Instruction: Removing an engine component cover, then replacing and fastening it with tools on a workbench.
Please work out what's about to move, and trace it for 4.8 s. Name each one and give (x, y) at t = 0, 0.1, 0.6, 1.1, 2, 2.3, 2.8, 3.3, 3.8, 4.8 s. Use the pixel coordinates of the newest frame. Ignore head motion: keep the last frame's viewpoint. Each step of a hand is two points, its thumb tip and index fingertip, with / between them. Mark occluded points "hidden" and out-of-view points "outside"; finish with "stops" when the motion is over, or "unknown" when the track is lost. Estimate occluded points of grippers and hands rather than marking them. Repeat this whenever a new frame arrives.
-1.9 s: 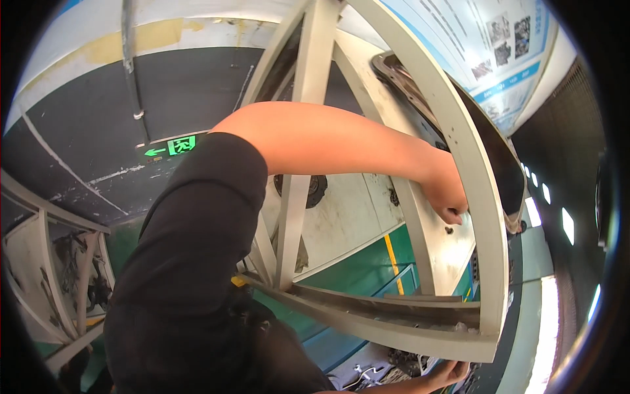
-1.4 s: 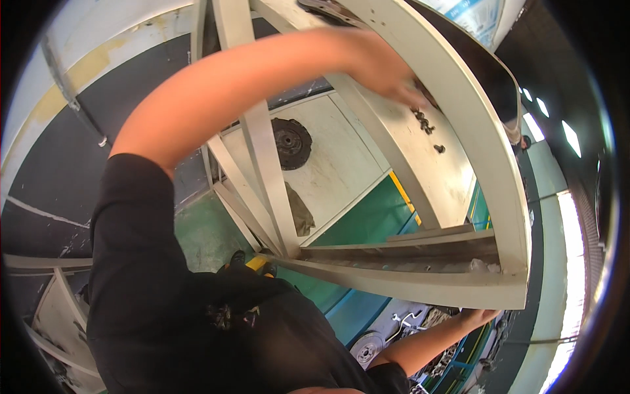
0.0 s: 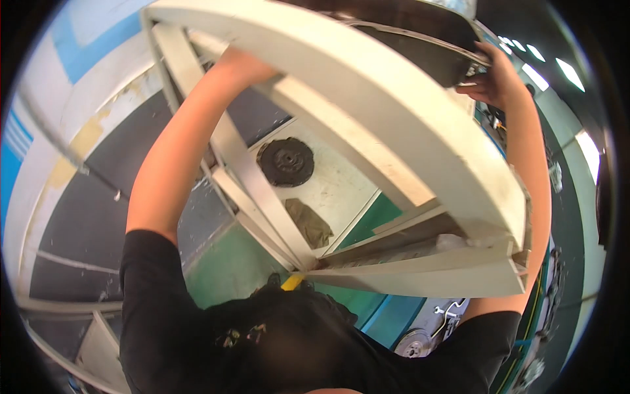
dark metal oil pan: (394, 34) (387, 30) (371, 21) (385, 13) (559, 177) (546, 252) (513, 288) (518, 266) (521, 264) (525, 240)
left hand: (301, 47)/(299, 24) (300, 56)/(302, 39) (238, 20)/(233, 18) (254, 9)/(250, 2) (192, 358)/(199, 335) (449, 356)/(444, 352) (464, 260)/(467, 268) (485, 224)/(485, 242) (516, 204)/(520, 213) (535, 218)/(531, 226)
right hand: (475, 43)/(464, 61) (473, 43)/(464, 61) (454, 51)/(464, 54) (486, 36)/(492, 38) unknown

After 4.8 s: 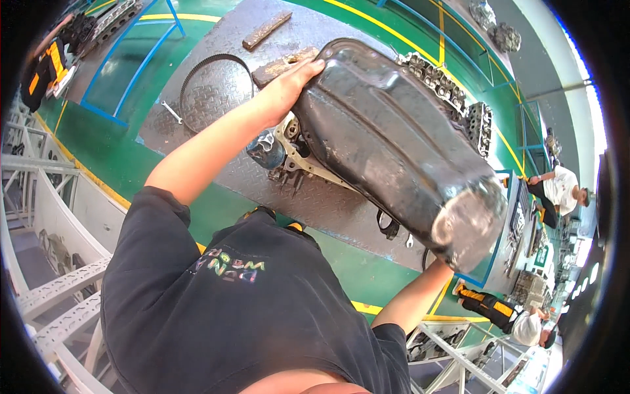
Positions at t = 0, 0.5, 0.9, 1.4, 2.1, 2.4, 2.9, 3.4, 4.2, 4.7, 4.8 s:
dark metal oil pan: (394, 148) (369, 150) (358, 151) (357, 156) stops
left hand: (321, 64)/(331, 66) (300, 91)/(294, 91) (309, 118)/(279, 108) (308, 129)/(280, 115) (293, 120)/(277, 105) (287, 112)/(274, 104) (284, 114)/(267, 108) (308, 128)/(290, 118) stops
right hand: (480, 214)/(497, 202) (446, 185)/(454, 177) (422, 185)/(428, 178) (420, 192)/(421, 186) (420, 185)/(411, 176) (421, 182)/(416, 172) (416, 178)/(410, 172) (414, 198)/(412, 190) (417, 201)/(419, 194) (411, 202)/(418, 194) (410, 202)/(417, 194)

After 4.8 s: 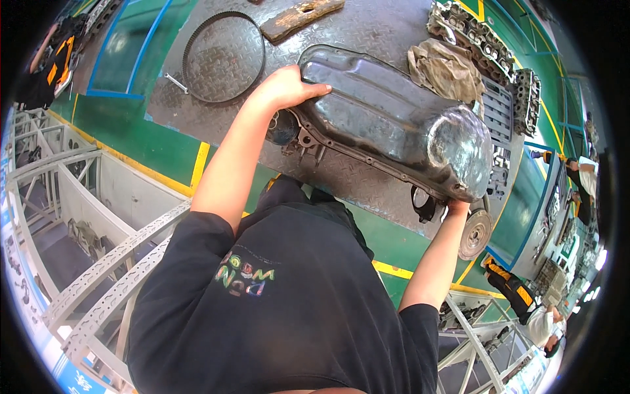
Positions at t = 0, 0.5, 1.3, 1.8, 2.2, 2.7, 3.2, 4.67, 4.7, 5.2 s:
small dark bolt: hidden hidden hidden hidden hidden hidden hidden outside outside (425, 323)
left hand: (328, 92)/(307, 78) (323, 86)/(300, 75) (324, 82)/(293, 67) (319, 80)/(287, 65) (317, 75)/(285, 61) (385, 141)/(392, 139) (443, 314)/(437, 312) (469, 324)/(468, 322) (470, 322)/(470, 321) (463, 304)/(464, 299)
right hand: (450, 175)/(459, 166) (461, 168)/(464, 158) (470, 164)/(464, 150) (448, 155)/(465, 148) (475, 161)/(463, 152) (366, 278)/(365, 276) (335, 319)/(333, 313) outside outside (424, 323)/(425, 321)

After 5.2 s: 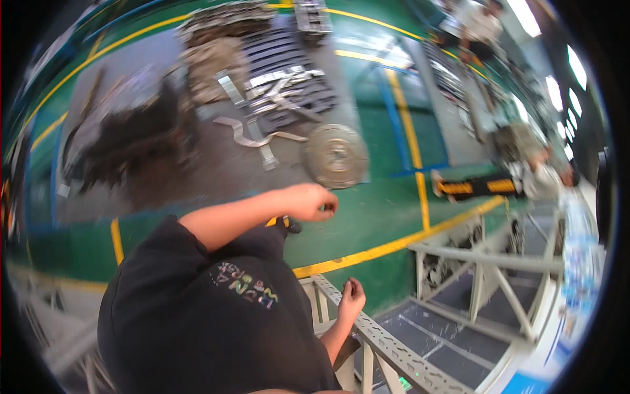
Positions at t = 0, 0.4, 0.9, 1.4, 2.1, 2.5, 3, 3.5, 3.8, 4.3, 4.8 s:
small dark bolt: (350, 282) (275, 251) (169, 146) (170, 140) (176, 140) (174, 138) (173, 137) (170, 140) (174, 137) (177, 137) (180, 138)
left hand: (330, 217)/(330, 211) (137, 227)/(139, 229) (125, 279)/(128, 281) (112, 258)/(116, 260) (114, 260)/(118, 261) (115, 260)/(118, 262) (113, 255)/(116, 257) stops
right hand: (348, 283)/(349, 280) (271, 251)/(274, 248) (168, 154)/(171, 148) (170, 140)/(173, 138) (175, 145)/(179, 141) (172, 140)/(176, 138) (170, 138)/(176, 137) (167, 142)/(171, 139) (170, 140)/(175, 139) (173, 140)/(179, 138) (176, 140)/(182, 140)

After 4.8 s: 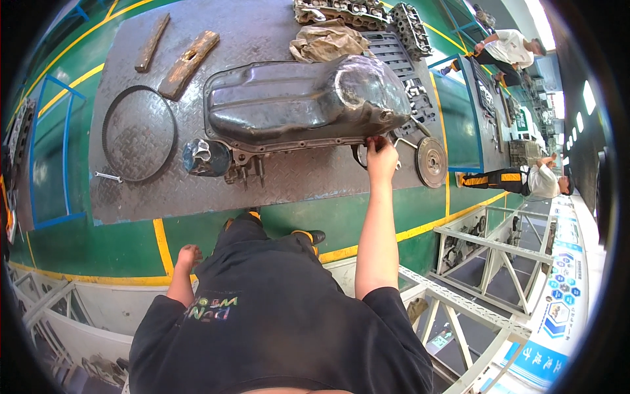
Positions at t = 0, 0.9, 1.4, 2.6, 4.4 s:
left hand: (195, 245)/(198, 246) (196, 245)/(198, 245) (196, 246)/(199, 247) (195, 243)/(198, 244) (265, 199)/(262, 202)
right hand: (371, 140)/(374, 141) (372, 138)/(374, 141) (372, 139)/(376, 142) (370, 140)/(377, 141) (481, 300)/(478, 297)

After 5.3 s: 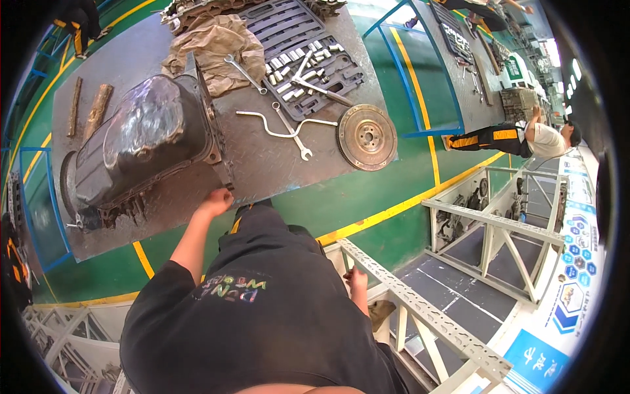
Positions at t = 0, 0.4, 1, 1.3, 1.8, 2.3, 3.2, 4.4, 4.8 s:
chrome socket: hidden hidden hidden (314, 62) (316, 72) (223, 157) (202, 151) (233, 165) (323, 128)
left hand: (232, 199)/(228, 197) (214, 224)/(214, 227) (256, 284)/(256, 283) (264, 290)/(263, 289) (246, 281)/(247, 281) (206, 264)/(209, 264) (208, 276)/(213, 275) (203, 267)/(207, 266) (210, 279)/(215, 279)
right hand: (352, 268)/(349, 269) (335, 157)/(337, 141) (314, 76)/(315, 73) (317, 75)/(316, 74) (324, 68)/(317, 73) (227, 164)/(227, 149) (205, 159)/(201, 152) (238, 170)/(239, 162) (317, 129)/(322, 127)

